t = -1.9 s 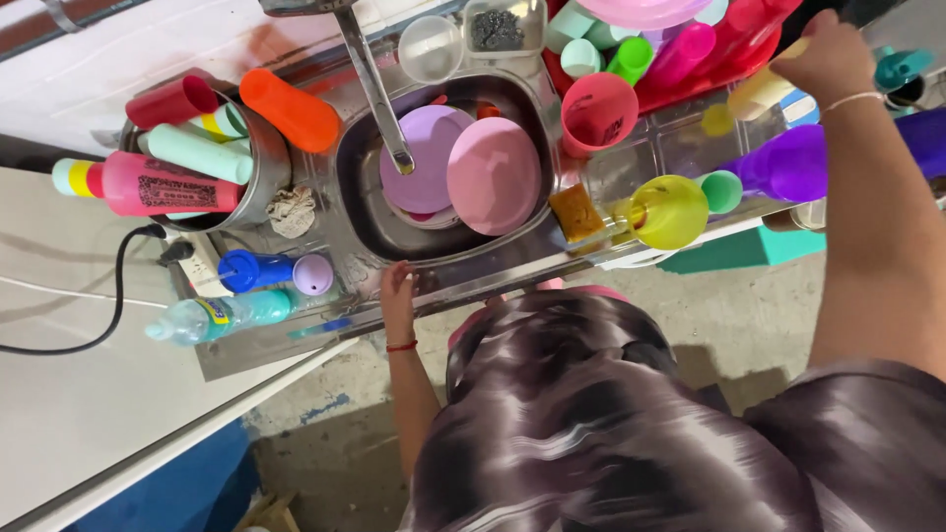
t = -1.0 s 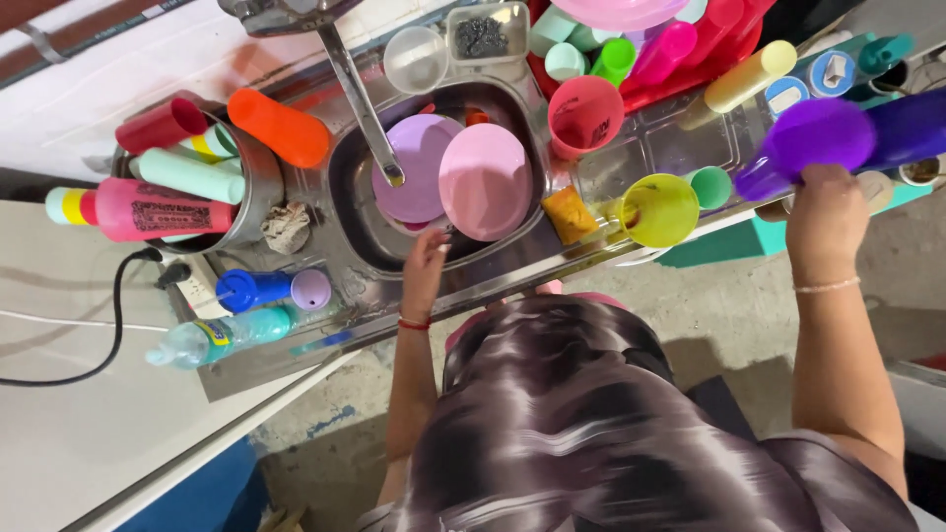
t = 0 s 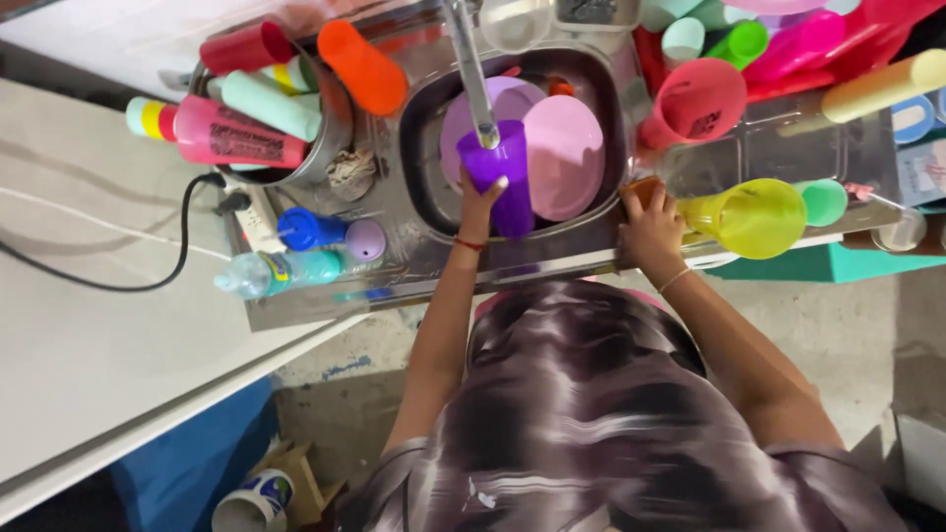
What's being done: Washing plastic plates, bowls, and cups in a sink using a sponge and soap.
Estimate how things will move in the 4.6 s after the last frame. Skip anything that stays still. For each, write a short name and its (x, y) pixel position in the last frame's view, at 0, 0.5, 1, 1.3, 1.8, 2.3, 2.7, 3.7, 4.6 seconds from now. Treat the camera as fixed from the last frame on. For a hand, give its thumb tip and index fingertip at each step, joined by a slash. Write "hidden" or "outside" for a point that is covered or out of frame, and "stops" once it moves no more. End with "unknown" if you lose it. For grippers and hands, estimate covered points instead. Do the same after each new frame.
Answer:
purple plastic cup: (500, 174) (498, 163) (486, 183) (464, 181) (468, 169) (480, 174) (510, 152) (484, 144) (518, 134)
yellow-orange sponge: (643, 194) (512, 166) hidden hidden hidden hidden (652, 164) (663, 187) (663, 187)
left hand: (514, 175)/(467, 150) (475, 151)/(499, 150) (501, 184)/(468, 159) (475, 197)/(479, 145) (452, 164)/(481, 166) (477, 187)/(495, 150) (517, 194)/(488, 132) (454, 137)/(438, 121) (462, 159)/(487, 160)
right hand: (626, 225)/(626, 190) (517, 189)/(501, 160) (481, 120)/(495, 131) (461, 127)/(487, 137) (494, 120)/(503, 133) (485, 128)/(497, 124) (649, 153)/(660, 146) (520, 126)/(516, 133) (517, 177)/(518, 169)

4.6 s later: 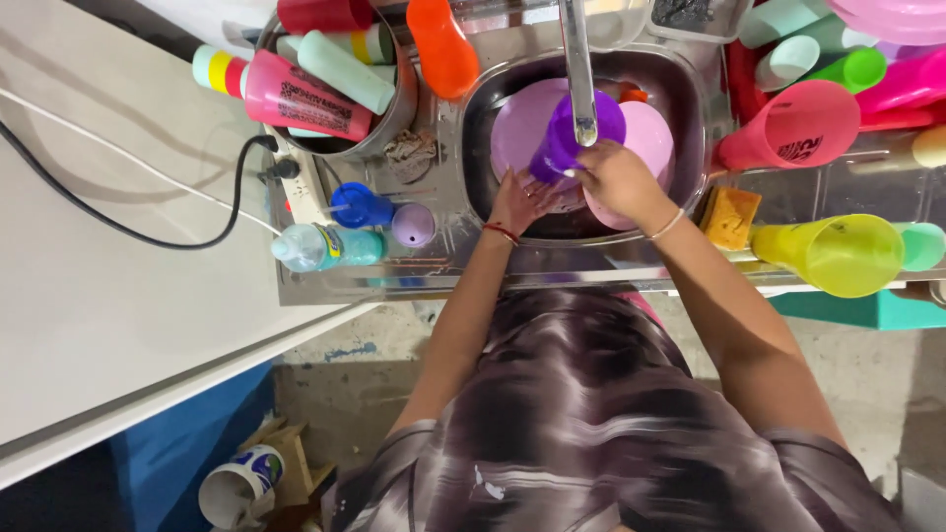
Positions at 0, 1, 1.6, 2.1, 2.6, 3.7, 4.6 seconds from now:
purple plastic cup: (573, 139) (530, 156) (564, 152) (546, 145) (611, 123) (556, 148) (486, 166)
left hand: (512, 157)/(536, 160) (489, 157)/(496, 158) (510, 157)/(538, 168) (532, 179)/(535, 146) (548, 131)/(561, 137) (509, 152)/(530, 164) (491, 179)/(503, 152)
right hand: (571, 182)/(572, 174) (545, 168)/(570, 159) (575, 175)/(586, 172) (576, 121)/(574, 130) (610, 122)/(626, 127) (566, 175)/(571, 168) (514, 172)/(513, 138)

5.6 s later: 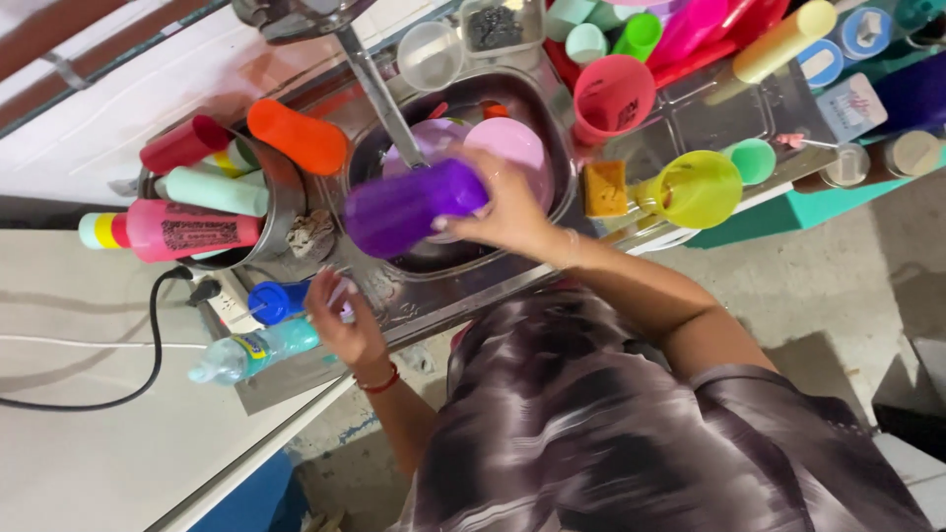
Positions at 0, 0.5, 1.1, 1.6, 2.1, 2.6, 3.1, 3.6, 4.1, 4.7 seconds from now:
purple plastic cup: (414, 207) (802, 13) (747, 76) (700, 93) stops
yellow-orange sponge: (605, 188) (605, 188) (605, 188) (606, 182) (547, 168) (453, 131) (441, 126) (454, 126) (468, 126) (560, 177)
coral-red cup with black print: (612, 100) (612, 100) (612, 100) (508, 162) (471, 178) (475, 183) (461, 189) (439, 187) (439, 188) (458, 184)
left hand: (353, 286)/(322, 269) (377, 284)/(359, 265) (551, 197)/(560, 150) (518, 192)/(501, 192) (462, 185)/(430, 181) (461, 170)/(480, 164) (460, 180)/(472, 167) (440, 188)/(461, 143) (432, 188)/(449, 167) (457, 190)/(443, 160)
right hand: (443, 226)/(443, 155) (802, 15)/outside (747, 94)/(775, 3) (600, 206)/(598, 183) (550, 196)/(551, 150) (471, 144)/(452, 118) (458, 115)/(463, 121) (438, 113)/(470, 141) (484, 113)/(484, 112) (498, 163)/(491, 128)

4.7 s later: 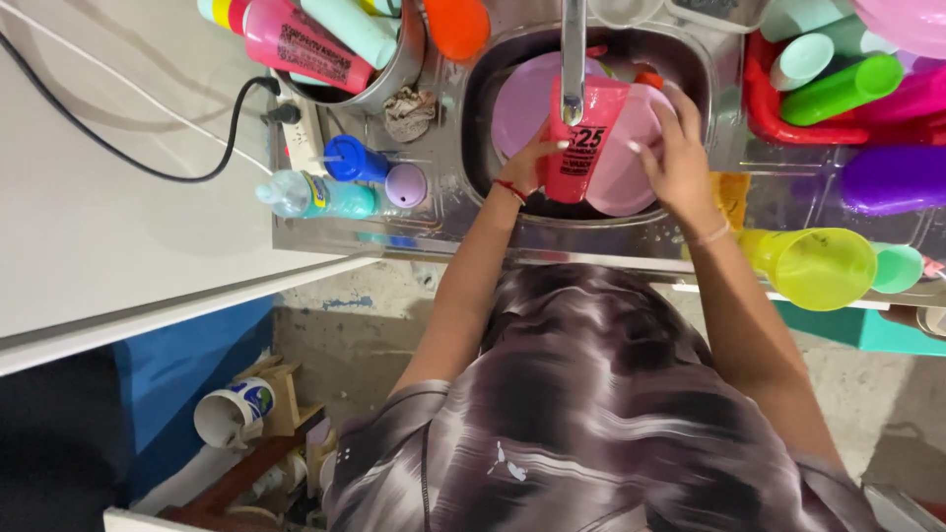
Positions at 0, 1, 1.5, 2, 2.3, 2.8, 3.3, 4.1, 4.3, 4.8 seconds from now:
coral-red cup with black print: (581, 139) (575, 112) (572, 115) (573, 116) (572, 114) (569, 117) (572, 96) (552, 104) (555, 99) (562, 111)
left hand: (573, 144)/(574, 105) (545, 130)/(573, 131) (541, 133)/(576, 136) (543, 134)/(578, 136) (542, 133)/(576, 138) (542, 132)/(574, 137) (529, 134)/(559, 137) (536, 141)/(506, 103) (526, 136)/(519, 122) (523, 136)/(561, 143)
right hand: (637, 139)/(653, 99) (588, 107)/(589, 105) (594, 84)/(595, 84) (598, 80)/(595, 81) (601, 75)/(596, 77) (578, 100)/(583, 83) (582, 133)/(587, 127) (584, 94)/(590, 92) (569, 109)/(573, 100) (594, 80)/(578, 85)

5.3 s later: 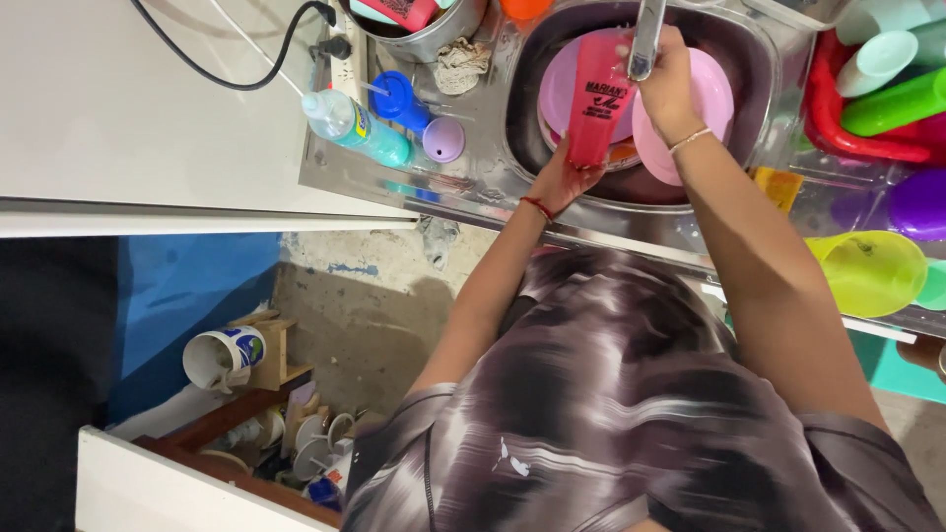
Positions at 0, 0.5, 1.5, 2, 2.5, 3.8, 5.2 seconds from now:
yellow-orange sponge: (778, 188) (778, 188) (778, 188) (778, 188) (778, 188) (655, 92) hidden
coral-red cup with black print: (599, 99) (592, 94) (771, 130) (881, 197) (871, 200) stops
yellow translucent cup: (869, 272) (869, 272) (869, 272) (869, 272) (851, 274) (612, 140) (639, 130)
left hand: (568, 130)/(602, 140) (590, 137)/(568, 114) (590, 199)/(586, 154) (602, 205)/(603, 165) (608, 215)/(614, 181) (613, 105)/(639, 114) (623, 163)/(646, 141)
right hand: (617, 51)/(628, 40) (613, 73)/(614, 66) (768, 150)/(852, 93) (889, 208)/outside (775, 302)/(809, 302) (625, 116)/(649, 74) (659, 114)/(645, 124)

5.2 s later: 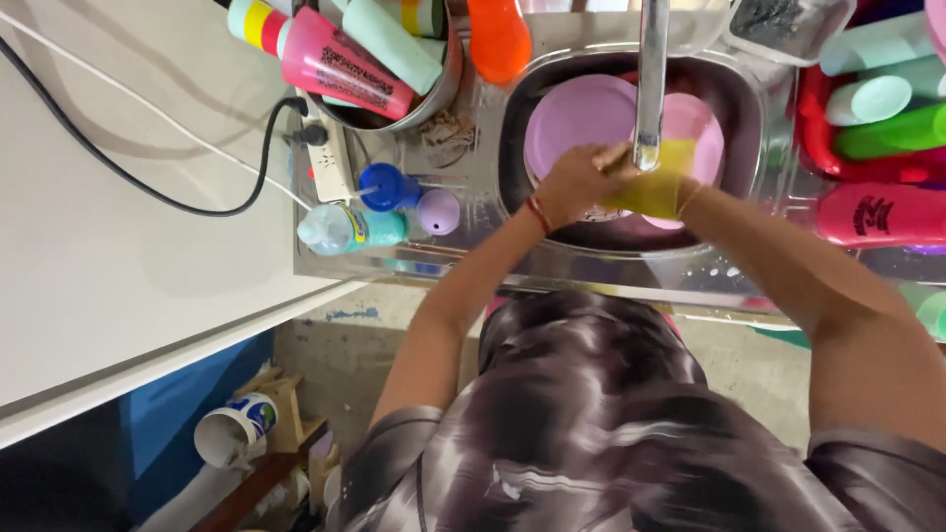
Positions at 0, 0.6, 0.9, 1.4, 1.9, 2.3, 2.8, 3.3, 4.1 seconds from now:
yellow-orange sponge: hidden hidden hidden hidden hidden (668, 173) (620, 161) (635, 169) (626, 167)
yellow translucent cup: (645, 177) (631, 190) (635, 182) (636, 172) (618, 171) (634, 186) (614, 161) (600, 167) (618, 152)
left hand: (624, 194)/(646, 172) (628, 226)/(647, 164) (635, 213)/(649, 167) (638, 192)/(647, 161) (626, 178)/(634, 156) (617, 216)/(636, 147) (633, 203)/(622, 124) (622, 188)/(618, 133) (616, 196)/(628, 116)
right hand: (661, 154)/(646, 161) (785, 223)/(768, 223) (787, 234)/(772, 231) (781, 239)/(772, 232) (614, 183)/(619, 176) (619, 191)/(627, 183) (616, 146)/(635, 162) (638, 140)/(637, 152) (633, 140)/(634, 152)

